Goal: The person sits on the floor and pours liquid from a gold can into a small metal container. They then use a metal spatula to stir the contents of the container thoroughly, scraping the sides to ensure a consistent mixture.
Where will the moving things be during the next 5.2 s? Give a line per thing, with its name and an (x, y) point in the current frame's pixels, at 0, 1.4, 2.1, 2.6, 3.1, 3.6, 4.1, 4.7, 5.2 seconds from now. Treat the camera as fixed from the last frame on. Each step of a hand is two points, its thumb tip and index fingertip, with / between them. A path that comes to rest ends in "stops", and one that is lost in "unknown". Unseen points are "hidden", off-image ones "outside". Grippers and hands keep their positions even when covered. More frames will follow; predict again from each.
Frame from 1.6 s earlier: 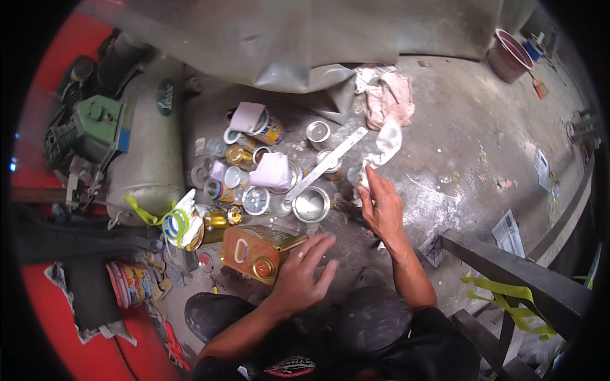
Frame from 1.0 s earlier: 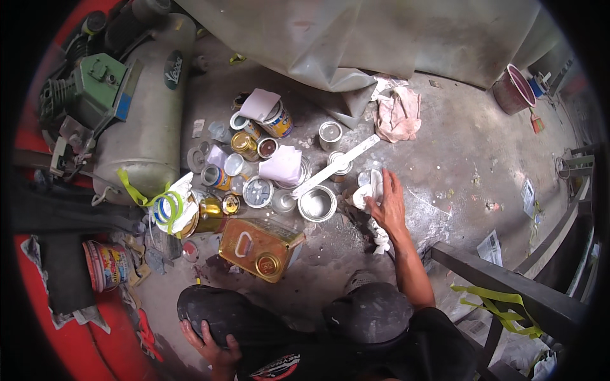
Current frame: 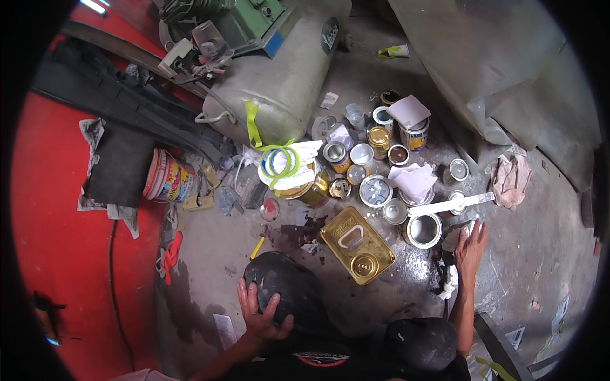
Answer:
left hand: (291, 316)/(276, 294) outside (170, 266)/(174, 271) (199, 268)/(204, 296) (340, 264)/(327, 276) (521, 205)/(508, 209) (536, 128)/(529, 120) unknown
right hand: (464, 232)/(481, 220) outside outside unknown

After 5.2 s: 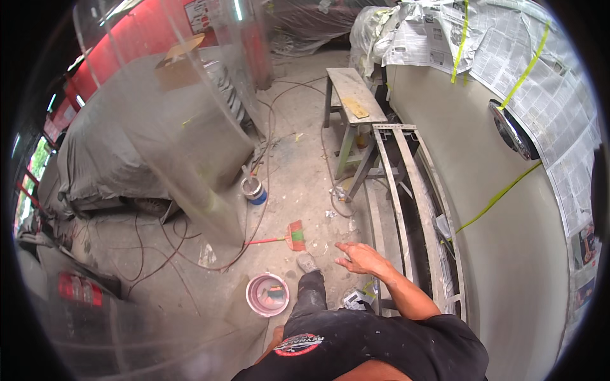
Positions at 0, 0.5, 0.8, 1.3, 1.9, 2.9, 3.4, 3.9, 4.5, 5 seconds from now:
open blue can of pinkish putty: (254, 191) (254, 191) (254, 191) (254, 191) (256, 192) (289, 201) (267, 303) outside outside outside
long metal spatula: (248, 178) (248, 178) (248, 178) (248, 178) (248, 178) (278, 174) (254, 287) outside outside outside
left hand: (282, 323)/(284, 327) (283, 212)/(286, 213) (284, 183)/(286, 186) (281, 181)/(286, 187) (262, 187)/(272, 196) (306, 196)/(302, 207) (300, 293)/(305, 314) outside outside unknown
right hand: (335, 263)/(337, 246) (343, 199)/(349, 194) (308, 156)/(309, 154) (274, 130)/(272, 130) (279, 138)/(274, 141) (257, 201)/(264, 202) (255, 308)/(272, 314) outside outside outside

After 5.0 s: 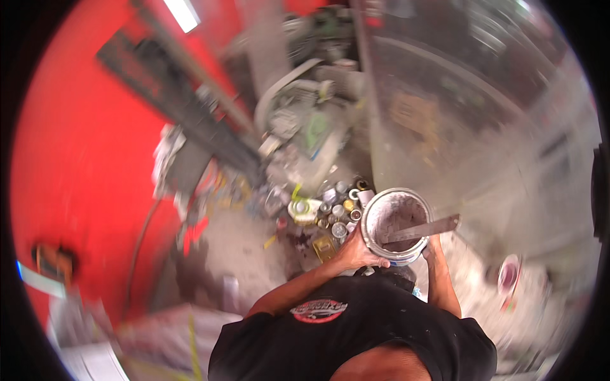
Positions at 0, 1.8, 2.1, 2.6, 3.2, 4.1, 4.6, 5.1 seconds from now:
rectangular gold can: (325, 248) (325, 248) (327, 253) (322, 256) (312, 270) (313, 274) (320, 258) (317, 252)
open blue can of pinkish putty: (396, 226) (344, 288) stops
long metal spatula: (421, 230) (348, 299) (349, 295) (348, 300) (349, 298) (349, 298) (348, 299) (341, 301)
left hand: (389, 269)/(375, 213) (318, 279)/(334, 274) (316, 255)/(339, 250) (310, 257)/(335, 254) (308, 273)/(330, 273) (316, 280)/(333, 277) (306, 259)/(327, 244) (306, 256)/(322, 240)
right hand: (428, 223)/(419, 219) (340, 306)/(344, 305) (350, 300)/(354, 300) (347, 301)/(349, 300) (347, 299)/(351, 297) (345, 301)/(351, 297) (345, 299)/(349, 297) (338, 302)/(342, 300)

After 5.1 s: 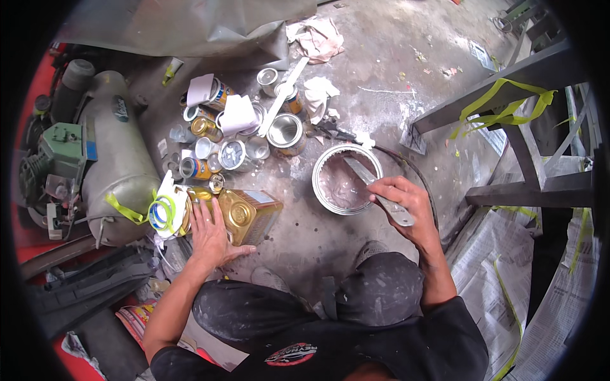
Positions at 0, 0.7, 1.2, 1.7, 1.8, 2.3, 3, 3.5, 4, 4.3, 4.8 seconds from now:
long metal spatula: (379, 191) (382, 181) (382, 169) (355, 172) (376, 167) (377, 178) (423, 189) (353, 205) (367, 190) (380, 167) (361, 181)
left hand: (246, 242)/(215, 195) (312, 136)/(337, 147) (312, 135)/(337, 148) (310, 133)/(335, 147) (307, 134)/(333, 147) (307, 134)/(331, 148) (310, 133)/(336, 150) (312, 132)/(339, 148) (317, 133)/(337, 153) (323, 129)/(339, 150) (317, 126)/(334, 140)
right hand: (379, 201)/(376, 187) (375, 179)/(378, 182) (369, 170)/(373, 172) (356, 172)/(356, 170) (372, 168)/(369, 168) (368, 174)/(366, 173) (406, 181)/(400, 181) (353, 197)/(350, 191) (359, 189)/(354, 184) (366, 169)/(364, 168) (358, 181)/(357, 176)

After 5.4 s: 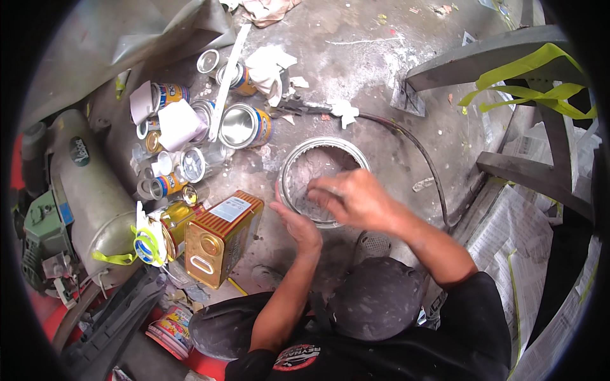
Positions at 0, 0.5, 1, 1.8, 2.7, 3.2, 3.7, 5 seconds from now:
open blue can of pinkish putty: (324, 182) (316, 172) (319, 172) (328, 175) (325, 179) (327, 178) (323, 173) (326, 172)
long metal spatula: (326, 194) (331, 193) (349, 180) (331, 199) (394, 178) (345, 170) (382, 191) (406, 185)
left hand: (265, 203)/(278, 179) (248, 178)/(271, 153) (268, 134)/(301, 130) (280, 130)/(312, 131) (302, 125)/(324, 134) (240, 172)/(260, 147) (262, 179)/(279, 150) (277, 134)/(306, 129)
right hand: (320, 199)/(317, 191) (315, 195)/(313, 188) (325, 187)/(324, 182) (325, 195)/(324, 190) (362, 186)/(362, 184) (334, 173)/(340, 170) (362, 191)/(359, 192) (376, 179)/(376, 181)

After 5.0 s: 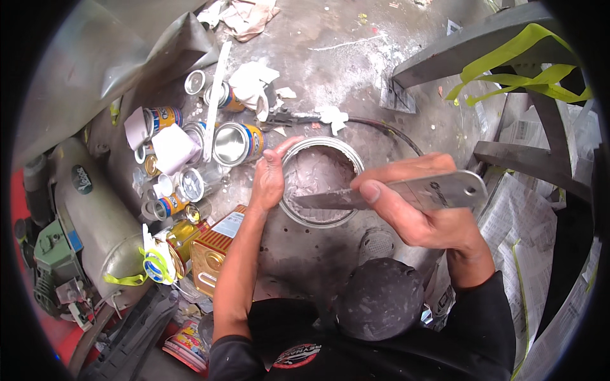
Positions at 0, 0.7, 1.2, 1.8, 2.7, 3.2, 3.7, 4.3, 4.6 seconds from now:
long metal spatula: (396, 194) (398, 181) (333, 199) (378, 214) (317, 216) (330, 218) (392, 194) (394, 160) (375, 147)
left hand: (269, 148)/(299, 139) (268, 144)/(300, 140) (280, 148)/(296, 141) (262, 190)/(279, 161) (263, 175)/(289, 153) (258, 167)/(291, 149) (248, 161)/(290, 147) (246, 155)/(289, 141) (247, 154)/(287, 140)
right hand: (364, 191)/(364, 192) (353, 187)/(356, 186) (324, 205)/(325, 200) (353, 219)/(356, 219) (313, 211)/(315, 207) (321, 217)/(327, 215) (399, 197)/(390, 186) (446, 158)/(433, 154) (430, 129)/(418, 129)

